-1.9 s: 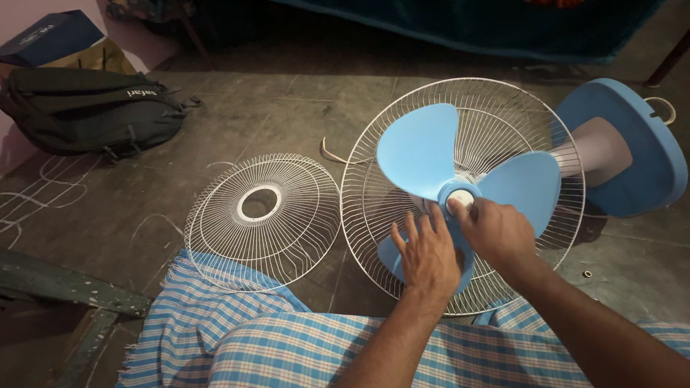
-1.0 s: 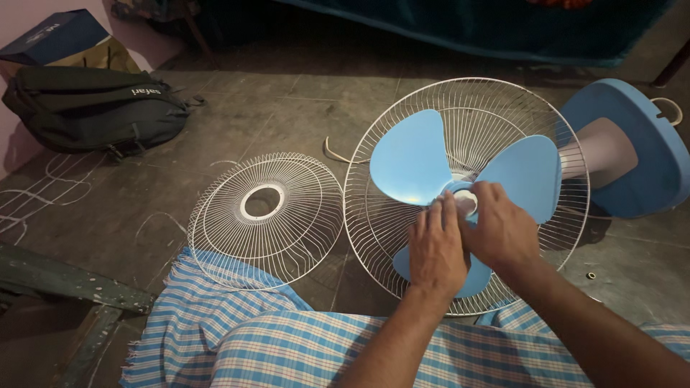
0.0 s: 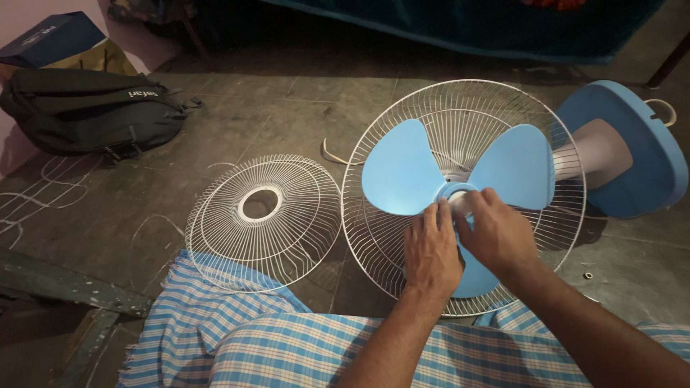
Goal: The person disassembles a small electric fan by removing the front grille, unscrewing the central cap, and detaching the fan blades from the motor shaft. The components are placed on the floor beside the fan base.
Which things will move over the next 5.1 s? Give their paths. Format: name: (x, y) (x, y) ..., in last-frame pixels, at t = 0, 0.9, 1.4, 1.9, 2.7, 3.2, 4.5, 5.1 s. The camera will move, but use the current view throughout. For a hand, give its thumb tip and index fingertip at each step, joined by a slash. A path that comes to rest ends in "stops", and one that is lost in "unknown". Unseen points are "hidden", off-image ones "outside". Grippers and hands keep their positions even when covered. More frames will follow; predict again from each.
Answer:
left hand: (452, 252)/(439, 201) (454, 247)/(440, 198) (454, 242)/(432, 189) (453, 240)/(434, 189) (455, 236)/(438, 187) (451, 237)/(436, 187) stops
right hand: (455, 215)/(468, 204) (455, 201)/(475, 222) (456, 216)/(466, 199) (457, 215)/(478, 193) (464, 195)/(469, 225) (456, 213)/(475, 206) (459, 220)/(470, 196) (467, 190)/(471, 224)

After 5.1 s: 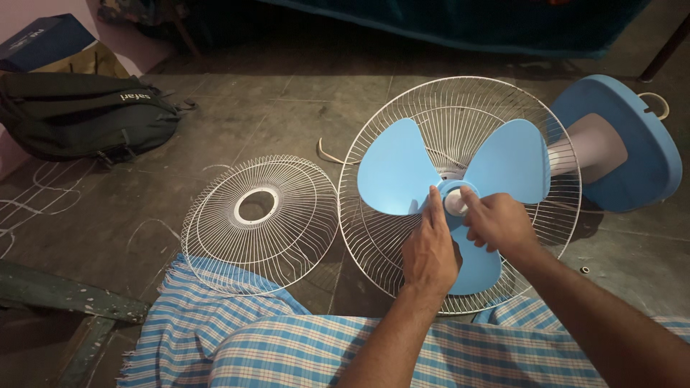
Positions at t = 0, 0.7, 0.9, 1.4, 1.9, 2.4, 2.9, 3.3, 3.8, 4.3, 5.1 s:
left hand: (450, 240)/(427, 189) (449, 239)/(425, 187) (450, 237)/(425, 186) (449, 239)/(425, 187) (451, 238)/(428, 189) (452, 239)/(428, 191) (456, 240)/(434, 199) (439, 230)/(416, 190) (435, 241)/(411, 200) (429, 237)/(402, 189) (436, 258)/(405, 197)
right hand: (461, 189)/(467, 223) (452, 202)/(477, 214) (461, 190)/(465, 222) (452, 209)/(469, 196) (461, 195)/(473, 220) (453, 203)/(478, 211) (470, 196)/(456, 221) (454, 215)/(475, 196) (455, 200)/(473, 218) (470, 198)/(461, 217) (453, 206)/(474, 207)

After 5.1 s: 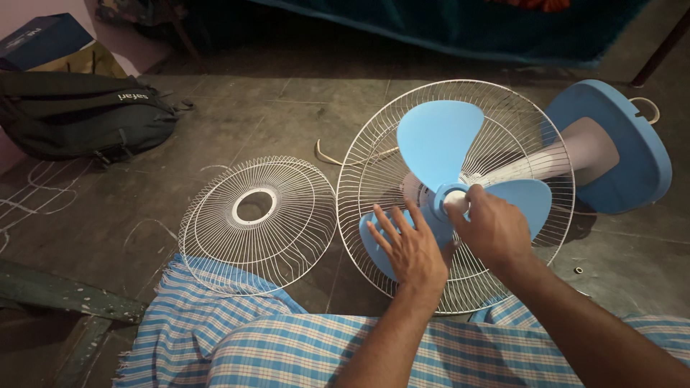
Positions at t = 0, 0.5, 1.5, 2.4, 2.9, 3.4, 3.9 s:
white blade cap: (455, 202) (454, 200) (456, 200) (456, 201) (479, 213) (629, 219) (641, 258)
left hand: (432, 256)/(402, 195) (433, 250)/(422, 244) (432, 236)/(417, 198) (447, 239)/(427, 215) (444, 227)/(428, 211) (441, 230)/(423, 211) (445, 238)/(418, 217)
right hand: (449, 204)/(470, 205) (467, 195)/(452, 213) (452, 210)/(460, 208) (451, 204)/(468, 207) (488, 206)/(479, 229) (623, 227)/(646, 222) (631, 267)/(646, 254)

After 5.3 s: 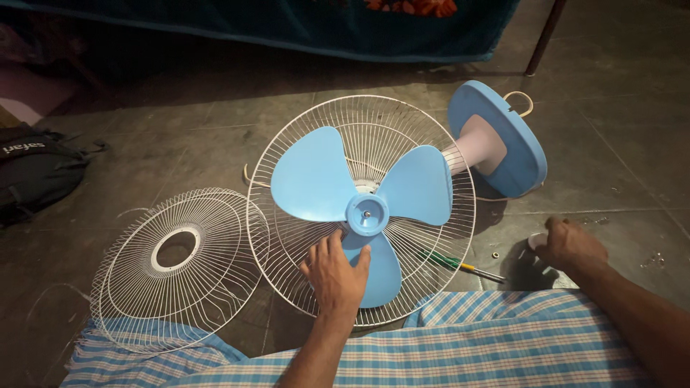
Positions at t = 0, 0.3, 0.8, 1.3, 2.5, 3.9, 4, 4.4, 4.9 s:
left hand: (368, 249)/(338, 233) (367, 241)/(334, 231) (364, 223)/(351, 228) (363, 215)/(356, 218) (371, 217)/(363, 227) (368, 216)/(353, 228) (369, 212)/(356, 216) (366, 213)/(362, 218) (349, 203)/(342, 208)
right hand: (535, 240)/(550, 227) (531, 228)/(550, 208) (390, 222)/(402, 221) (376, 217)/(391, 212) (376, 219)/(384, 221) (375, 218)/(373, 223) (377, 222)/(378, 225) (377, 219)/(376, 227) (401, 202)/(383, 220)

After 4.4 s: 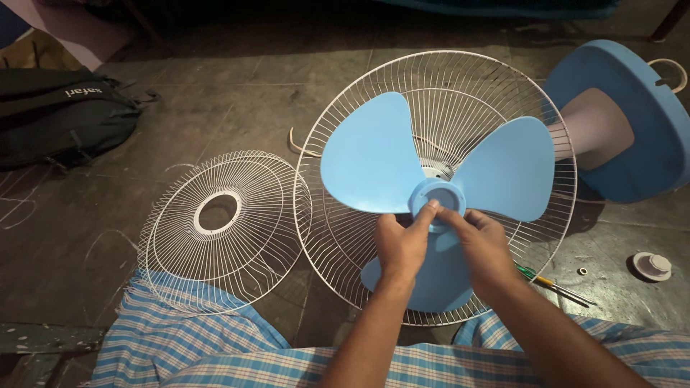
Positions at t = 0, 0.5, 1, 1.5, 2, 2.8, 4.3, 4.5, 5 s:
blue three-blade fan propeller: (437, 205) (437, 205) (441, 205) (442, 206) (446, 210) (449, 213) (385, 222) (356, 218) (261, 188)
left hand: (436, 202)/(426, 207) (417, 190)/(404, 192) (365, 190)/(384, 185) (361, 193)/(380, 189) (360, 201)/(382, 197) (349, 212)/(376, 199) (281, 235)/(307, 224) (255, 236)/(282, 227) (171, 240)/(191, 235)
right hand: (445, 211)/(441, 219) (479, 194)/(449, 211) (488, 197)/(458, 208) (493, 200)/(465, 212) (505, 204)/(472, 219) (523, 207)/(482, 225) (422, 247)/(411, 229) (388, 246)/(383, 227) (277, 206)/(278, 201)

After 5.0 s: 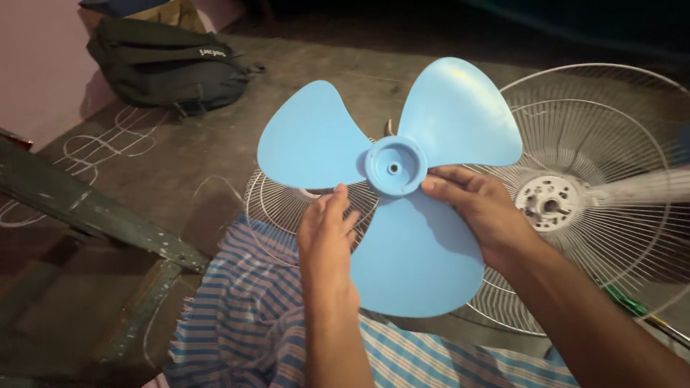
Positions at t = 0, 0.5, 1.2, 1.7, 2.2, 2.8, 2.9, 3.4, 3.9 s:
blue three-blade fan propeller: (396, 166) (306, 167) (294, 188) (299, 181) (301, 179) (306, 187) (307, 186) (314, 190) (314, 190)
left hand: (339, 191)/(337, 193) (260, 218)/(276, 225) (251, 230)/(268, 232) (254, 226)/(270, 230) (253, 223)/(265, 226) (262, 219)/(265, 226) (264, 222)/(242, 242) (368, 209)/(305, 204) (446, 216)/(390, 198)
right hand: (428, 182)/(418, 180) (326, 178)/(326, 173) (306, 193)/(308, 196) (312, 197)/(323, 192) (366, 267)/(371, 238) (504, 324)/(503, 295) (513, 317)/(514, 289) (565, 292)/(573, 261) (662, 244)/(684, 212)

